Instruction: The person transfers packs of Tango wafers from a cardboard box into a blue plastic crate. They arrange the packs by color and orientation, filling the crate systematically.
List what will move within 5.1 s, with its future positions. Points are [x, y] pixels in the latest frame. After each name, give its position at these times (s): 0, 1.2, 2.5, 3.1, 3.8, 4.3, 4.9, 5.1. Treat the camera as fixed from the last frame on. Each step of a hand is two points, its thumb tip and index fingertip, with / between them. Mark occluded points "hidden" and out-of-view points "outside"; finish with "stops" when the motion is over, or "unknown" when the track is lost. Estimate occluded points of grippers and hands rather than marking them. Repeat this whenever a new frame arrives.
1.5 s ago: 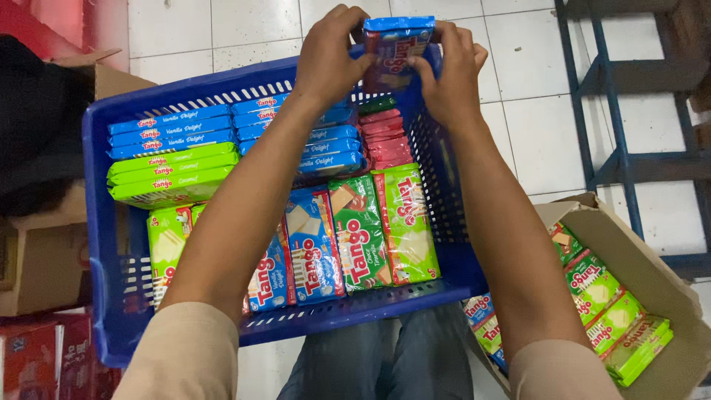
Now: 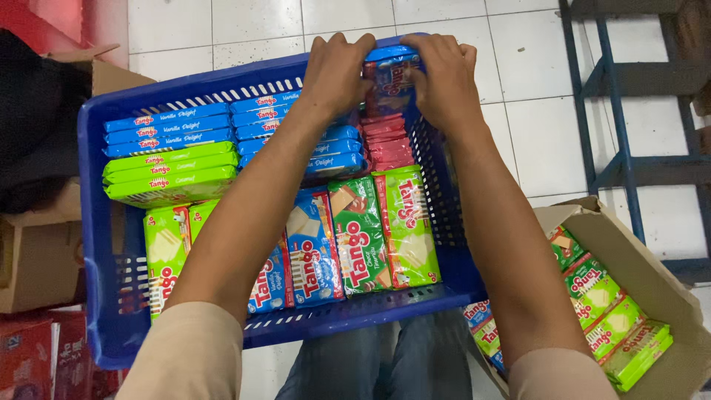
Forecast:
blue Tango wafer packs: [389, 78] [382, 72] [395, 44] stops
bunch of lime green Tango wafer packs: hidden hidden outside [594, 390] [597, 384] [619, 392] [704, 354] [597, 221]
left hand: [371, 78]/[373, 48] [369, 64]/[362, 39] [504, 394]/[502, 375] [516, 360]/[516, 347] [532, 358]/[539, 343] [572, 371]/[573, 348] [593, 390]/[612, 332] [502, 255]/[520, 210]
right hand: [409, 74]/[401, 44] [416, 70]/[410, 28] [565, 330]/[577, 321] [569, 392]/outside [576, 388]/[589, 399] outside/[621, 399] outside [642, 237]/[687, 179]

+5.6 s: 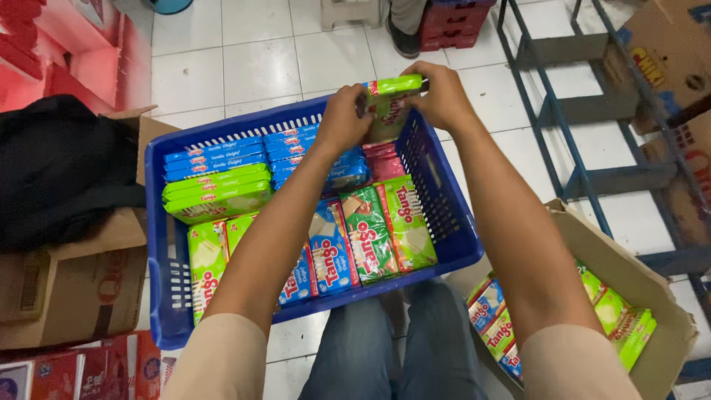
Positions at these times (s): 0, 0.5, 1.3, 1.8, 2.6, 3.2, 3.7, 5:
bunch of lime green Tango wafer packs: [392, 107] [386, 103] [378, 110] [380, 96] stops
lime green Tango wafer pack: [582, 396] [582, 396] [582, 396] [582, 396] [582, 396] [582, 396] [582, 396] [598, 368]
left hand: [370, 115]/[369, 101] [363, 106]/[362, 97] [354, 135]/[340, 111] [388, 196]/[387, 180] [421, 294]/[412, 273] [413, 282]/[401, 274] [401, 275]/[389, 269] [377, 277]/[376, 259]
right hand: [405, 104]/[402, 80] [397, 96]/[401, 72] [392, 104]/[394, 68] [419, 119]/[425, 90] outside outside outside [585, 372]/[603, 390]

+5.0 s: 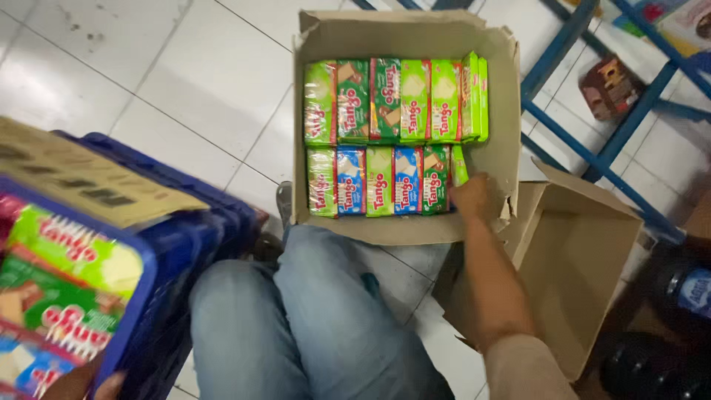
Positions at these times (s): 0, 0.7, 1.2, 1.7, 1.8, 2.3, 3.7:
lime green Tango wafer pack: [459, 169] [36, 142] outside outside outside outside outside
left hand: [124, 368]/[112, 343] outside outside outside outside outside outside
right hand: [449, 186]/[471, 186] [49, 162]/outside outside outside outside outside outside

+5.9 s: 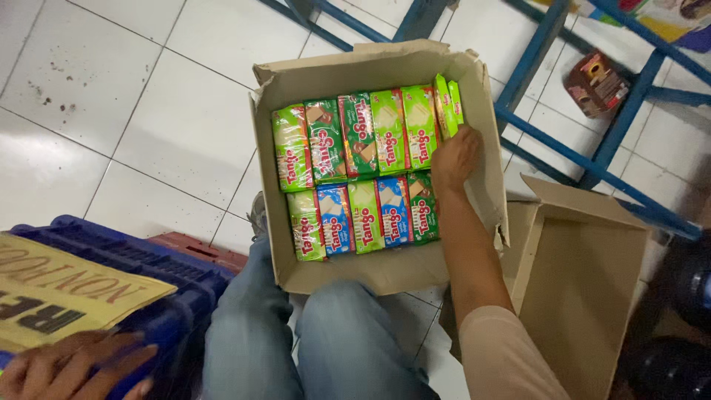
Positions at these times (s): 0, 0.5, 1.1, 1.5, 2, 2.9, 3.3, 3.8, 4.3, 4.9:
lime green Tango wafer pack: [453, 109] [414, 157] hidden outside outside outside outside outside outside outside

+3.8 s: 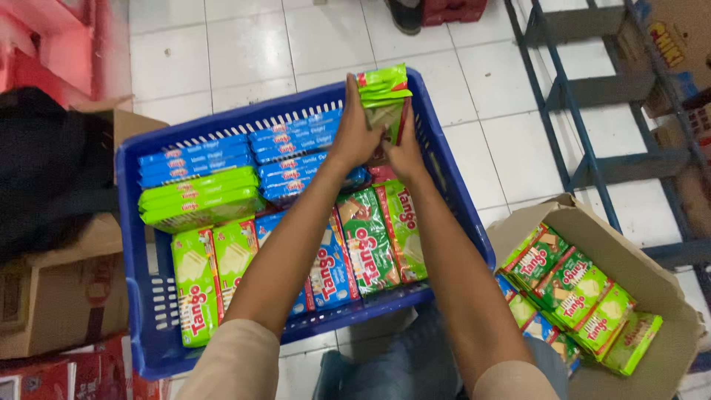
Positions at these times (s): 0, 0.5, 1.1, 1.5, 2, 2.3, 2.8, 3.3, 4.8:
lime green Tango wafer pack: [384, 120] [389, 118] [397, 114] [397, 119] [395, 124] [388, 132] [385, 127] [385, 135] [405, 125]
left hand: [385, 123]/[346, 71] [381, 115]/[371, 74] [404, 112]/[394, 66] [389, 115]/[393, 70] [387, 112]/[392, 68] [392, 123]/[392, 70] [390, 109]/[381, 51] [317, 91]/[324, 78] [314, 91]/[321, 77]
right hand: [378, 129]/[407, 95] [373, 133]/[395, 100] [379, 142]/[393, 111] [373, 142]/[396, 104] [380, 147]/[393, 108] [385, 149]/[395, 108] [381, 119]/[404, 82] [395, 129]/[399, 106] [415, 143]/[414, 128]

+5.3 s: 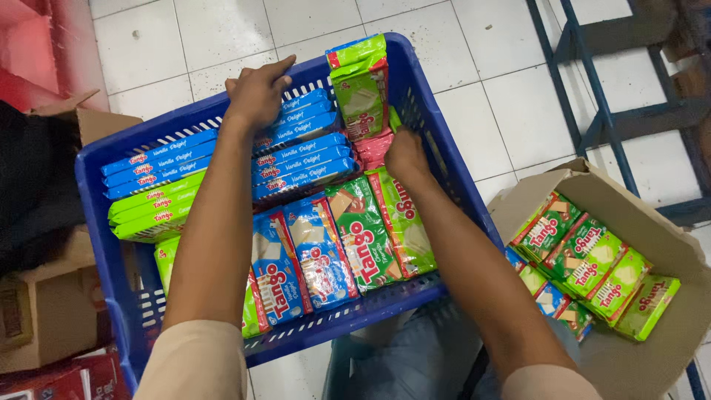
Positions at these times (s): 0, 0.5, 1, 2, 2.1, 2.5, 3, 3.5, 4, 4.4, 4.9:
lime green Tango wafer pack: [362, 100] [362, 100] [362, 100] [362, 100] [362, 100] [362, 100] [362, 100] [362, 100] [362, 100] [377, 93] [388, 114]
lime green Tango wafer pack: [394, 120] [393, 120] hidden hidden hidden hidden hidden hidden [413, 122] stops
left hand: [286, 76]/[293, 56] [286, 75]/[294, 55] [286, 76]/[293, 55] [405, 129]/[399, 125] [402, 130]/[397, 123] [401, 122]/[402, 112] [400, 117]/[395, 113] [398, 130]/[389, 121] [424, 170]/[407, 169] [386, 94]/[388, 61] [385, 118]/[400, 87]
right hand: [401, 149]/[395, 142] [400, 148]/[391, 146] [405, 132]/[394, 129] [461, 152]/[471, 128] [462, 152]/[472, 130] [466, 153]/[473, 131] [464, 153]/[469, 134] [464, 153]/[468, 137] [464, 152]/[469, 137] [463, 154]/[468, 140] [461, 156]/[462, 141]

